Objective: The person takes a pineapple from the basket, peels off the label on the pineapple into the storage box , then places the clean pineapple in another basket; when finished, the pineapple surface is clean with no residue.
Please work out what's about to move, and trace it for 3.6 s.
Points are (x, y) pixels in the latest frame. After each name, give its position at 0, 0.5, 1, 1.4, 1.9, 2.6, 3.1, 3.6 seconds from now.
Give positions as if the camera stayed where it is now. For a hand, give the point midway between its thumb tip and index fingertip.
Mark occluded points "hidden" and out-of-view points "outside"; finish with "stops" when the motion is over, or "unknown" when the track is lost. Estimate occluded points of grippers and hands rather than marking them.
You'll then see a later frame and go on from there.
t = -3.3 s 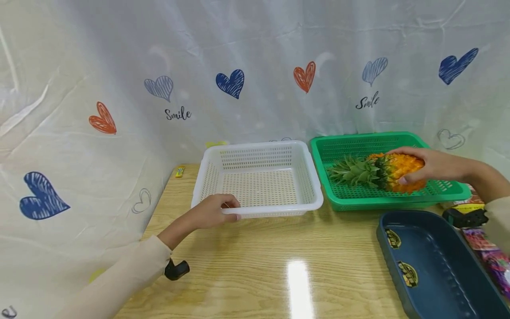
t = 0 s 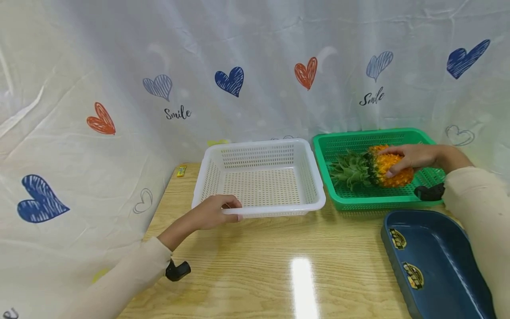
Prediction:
small orange pineapple with green crown: (379, 167) (380, 173) (380, 173) (379, 175) (380, 183) stops
left hand: (241, 215) (241, 216) (241, 216) (241, 216) (241, 216) (241, 216) (239, 215) (239, 203)

